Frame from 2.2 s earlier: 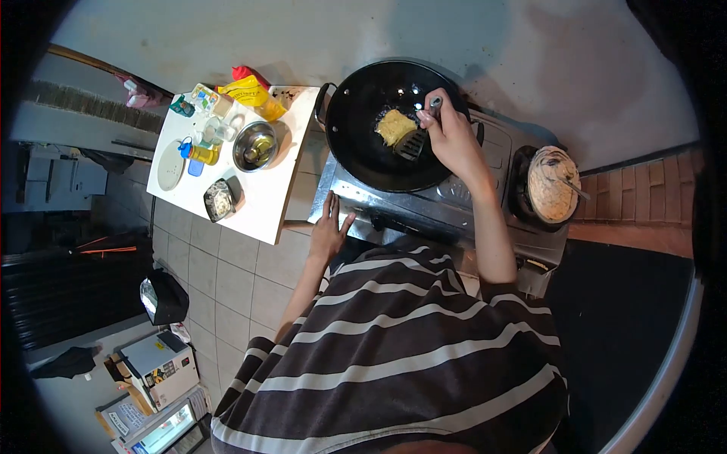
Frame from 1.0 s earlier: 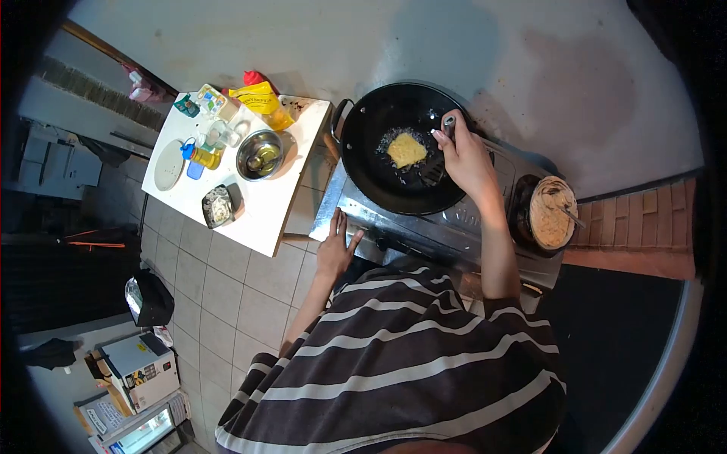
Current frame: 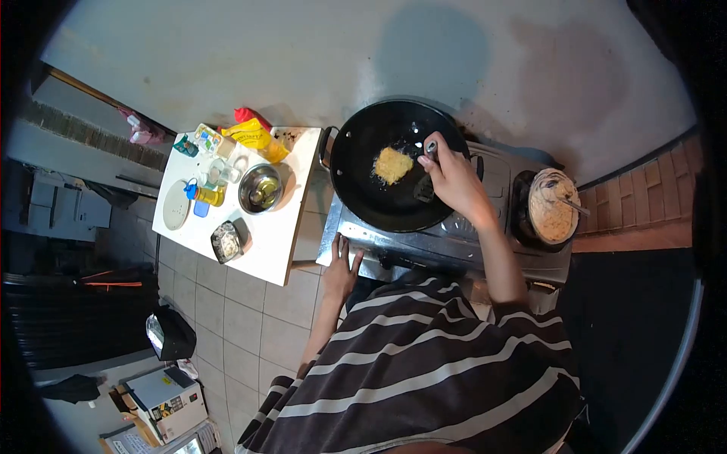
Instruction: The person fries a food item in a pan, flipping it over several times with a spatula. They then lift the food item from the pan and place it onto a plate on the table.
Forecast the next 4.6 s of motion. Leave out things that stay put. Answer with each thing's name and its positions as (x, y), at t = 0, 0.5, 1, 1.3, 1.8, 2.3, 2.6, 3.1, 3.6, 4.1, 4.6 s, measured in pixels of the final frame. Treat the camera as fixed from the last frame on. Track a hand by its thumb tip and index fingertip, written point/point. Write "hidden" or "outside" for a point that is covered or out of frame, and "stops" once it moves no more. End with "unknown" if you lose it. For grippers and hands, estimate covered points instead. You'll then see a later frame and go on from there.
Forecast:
slotted metal spatula: (425, 185) (416, 186) (425, 187) (425, 194) (424, 191) (420, 199) (417, 198) (417, 203) (411, 187) stops
right hand: (425, 154)/(430, 145) (423, 159)/(430, 153) (435, 157)/(443, 154) (434, 159)/(441, 154) (436, 166)/(442, 160) (431, 169)/(437, 166) (428, 168)/(434, 163) (429, 170)/(435, 166) (422, 160)/(430, 154) (425, 153)/(432, 149) (422, 153)/(429, 149)

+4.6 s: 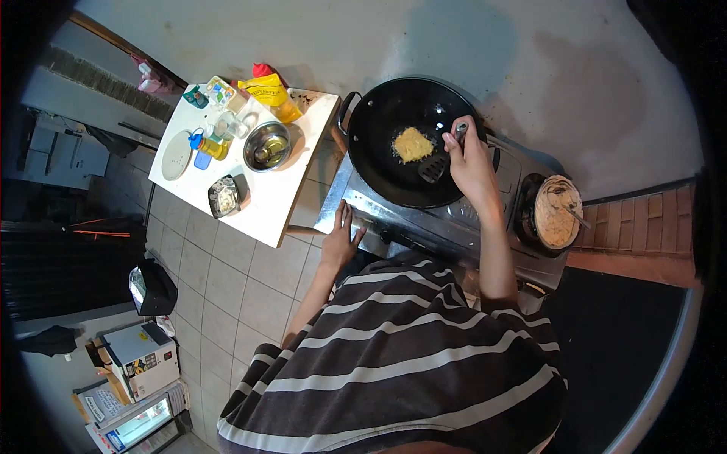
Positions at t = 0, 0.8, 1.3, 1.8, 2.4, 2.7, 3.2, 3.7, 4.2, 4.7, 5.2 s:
slotted metal spatula: (436, 165) (432, 168) (432, 163) (431, 160) (433, 163) (433, 166) (436, 164) (432, 163) (436, 169) (444, 156) (428, 150)
right hand: (448, 131)/(456, 128) (448, 132)/(455, 130) (447, 131)/(455, 129) (448, 126)/(456, 124) (448, 128)/(456, 126) (445, 128)/(455, 126) (446, 128)/(455, 126) (449, 129)/(458, 126) (447, 131)/(455, 130) (457, 127)/(467, 133) (453, 140)/(452, 154)

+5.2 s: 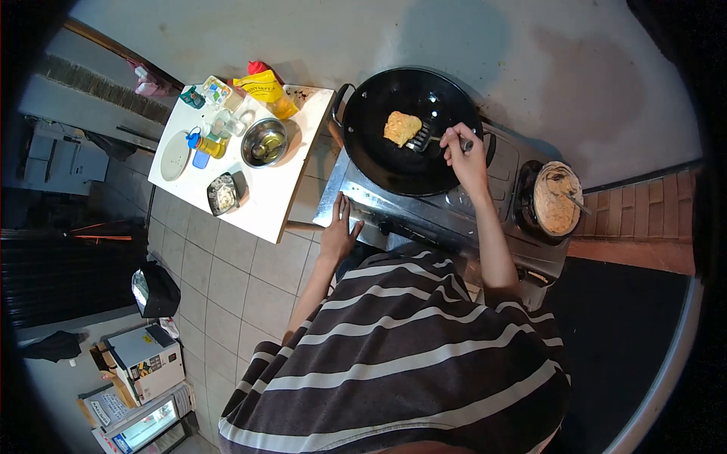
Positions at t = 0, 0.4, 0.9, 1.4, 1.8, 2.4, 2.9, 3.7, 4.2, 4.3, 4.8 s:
slotted metal spatula: (423, 137) (421, 142) (419, 150) (405, 152) (420, 146) (441, 135) (422, 143) (437, 125) (444, 117) stops
golden fried fritter: (401, 128) (396, 133) (398, 144) (387, 162) (393, 163) (400, 126) stops
right hand: (447, 126)/(446, 140) (440, 161)/(442, 170) (429, 197)/(432, 198) (411, 219)/(416, 217) (424, 202)/(428, 202) (457, 169)/(459, 173) (451, 151)/(444, 162) (455, 143)/(454, 152) (447, 143)/(451, 148) stops

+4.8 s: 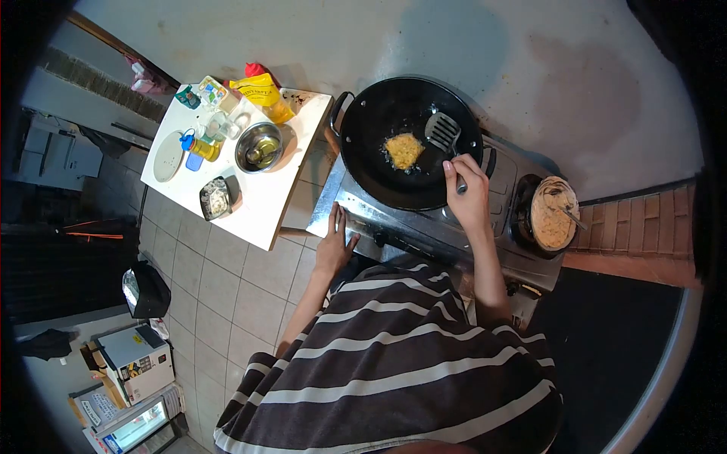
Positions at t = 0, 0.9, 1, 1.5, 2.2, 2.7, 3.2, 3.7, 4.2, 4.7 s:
slotted metal spatula: (444, 135) (418, 157) (414, 161) (415, 159) (433, 141) (438, 146) (420, 147) (417, 144) (440, 130) (441, 124)
right hand: (446, 161)/(452, 166) (442, 173)/(445, 178) (439, 174)/(442, 180) (439, 169)/(442, 175) (448, 162)/(453, 166) (448, 164)/(454, 167) (428, 167)/(436, 170) (425, 158)/(433, 162) (450, 150)/(456, 154) (448, 148)/(454, 149)

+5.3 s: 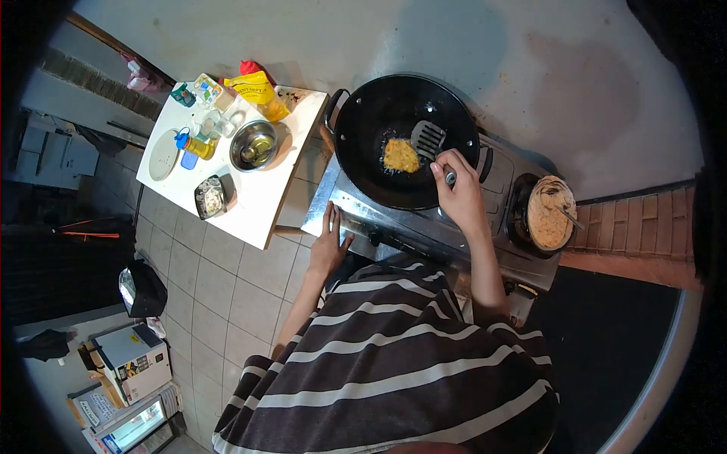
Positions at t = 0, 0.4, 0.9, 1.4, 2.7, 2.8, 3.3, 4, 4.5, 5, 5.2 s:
slotted metal spatula: (428, 143) (429, 144) (428, 153) (437, 141) (434, 152) (426, 154) (427, 162) (410, 157) (413, 153) (421, 157) (424, 158)

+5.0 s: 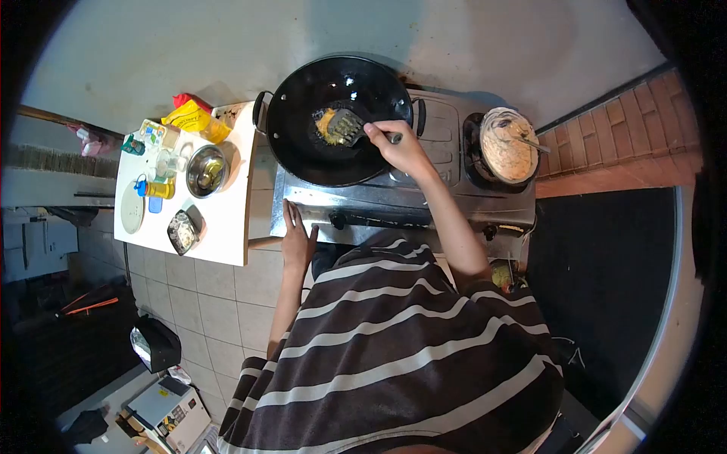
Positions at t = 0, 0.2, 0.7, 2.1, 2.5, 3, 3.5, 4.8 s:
slotted metal spatula: (349, 128) (350, 128) (351, 129) (330, 125) stops
left hand: (315, 224)/(290, 199) (317, 225)/(290, 200) (317, 225)/(289, 199) (313, 226)/(288, 200) (313, 226)/(288, 200) (312, 226)/(288, 200) (312, 226)/(288, 199) (310, 239)/(306, 226)
right hand: (366, 124)/(369, 128) (366, 124)/(367, 130) (372, 122)/(375, 132) (356, 120)/(366, 142) (352, 124)/(361, 140) (350, 125)/(357, 138) (349, 125)/(359, 141) (349, 126)/(355, 135)

